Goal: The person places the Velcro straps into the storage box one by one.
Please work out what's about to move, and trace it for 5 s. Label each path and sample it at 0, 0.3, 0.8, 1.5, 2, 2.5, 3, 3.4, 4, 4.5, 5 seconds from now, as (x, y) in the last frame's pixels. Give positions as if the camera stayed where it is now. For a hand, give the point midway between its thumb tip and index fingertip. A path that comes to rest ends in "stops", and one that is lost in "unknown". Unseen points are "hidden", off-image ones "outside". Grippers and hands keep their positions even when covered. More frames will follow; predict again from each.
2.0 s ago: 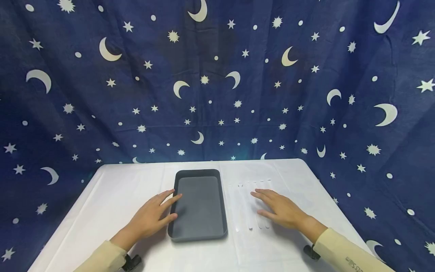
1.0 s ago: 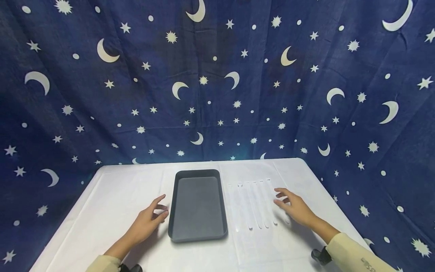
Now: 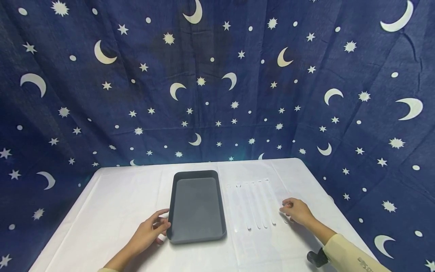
white Velcro strap: (274, 199) (274, 199) (274, 199) (274, 199) (276, 196) (276, 197) (275, 199) (275, 198) (277, 197) (275, 194) (268, 193)
right hand: (285, 208) (284, 212) (285, 214) (284, 214) (285, 213) (285, 213) (284, 212) (285, 212) (285, 210) (283, 205) (276, 205)

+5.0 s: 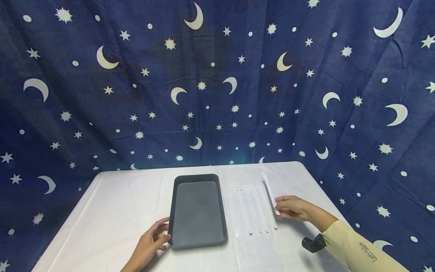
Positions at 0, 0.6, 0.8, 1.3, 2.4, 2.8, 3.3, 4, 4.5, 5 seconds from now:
white Velcro strap: (271, 193) (260, 193) (255, 193) (246, 196) (224, 194) (214, 194) (206, 198) (192, 207) (185, 207) (183, 207)
right hand: (277, 208) (266, 208) (261, 209) (252, 211) (230, 207) (218, 208) (209, 213) (193, 221) (185, 222) (183, 222)

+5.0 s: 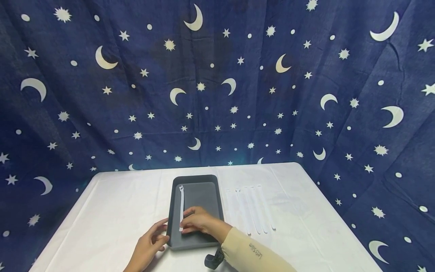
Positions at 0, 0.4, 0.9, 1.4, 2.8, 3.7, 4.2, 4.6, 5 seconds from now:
white Velcro strap: (266, 207) (266, 207) (266, 207) (266, 207) (266, 207) (266, 207) (266, 207) (264, 198) (265, 197)
right hand: (182, 223) (182, 224) (181, 225) (181, 225) (273, 212) (274, 220) stops

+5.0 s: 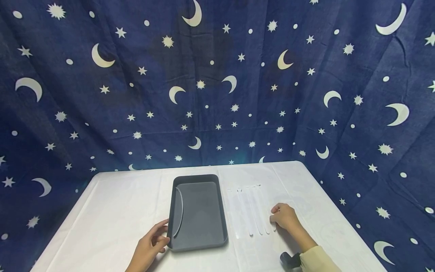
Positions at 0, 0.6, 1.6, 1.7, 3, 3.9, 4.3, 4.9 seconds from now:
white Velcro strap: (267, 207) (266, 206) (269, 203) (268, 201) (248, 202) (227, 201) (215, 203) (203, 206)
right hand: (275, 219) (276, 219) (276, 216) (275, 215) (253, 215) (231, 214) (220, 216) (206, 218)

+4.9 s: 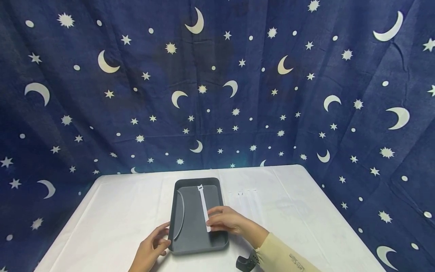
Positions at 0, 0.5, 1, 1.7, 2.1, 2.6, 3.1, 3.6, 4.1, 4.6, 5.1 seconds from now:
white Velcro strap: (205, 208) (198, 209) (193, 210) stops
right hand: (207, 220) (201, 222) (195, 223) (192, 226) (191, 227) (192, 227) (191, 226) (192, 225) (193, 226) (226, 209) (264, 215)

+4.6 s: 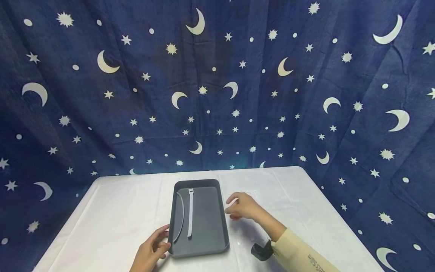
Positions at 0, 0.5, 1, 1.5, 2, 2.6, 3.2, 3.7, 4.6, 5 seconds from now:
white Velcro strap: (257, 196) (257, 196) (257, 196) (257, 196) (257, 196) (265, 209) (263, 209) (262, 210) (260, 202) (257, 199)
right hand: (227, 211) (265, 217) (268, 227) (268, 229) (268, 230) (268, 229) (269, 226) (268, 224) (262, 208) (260, 202)

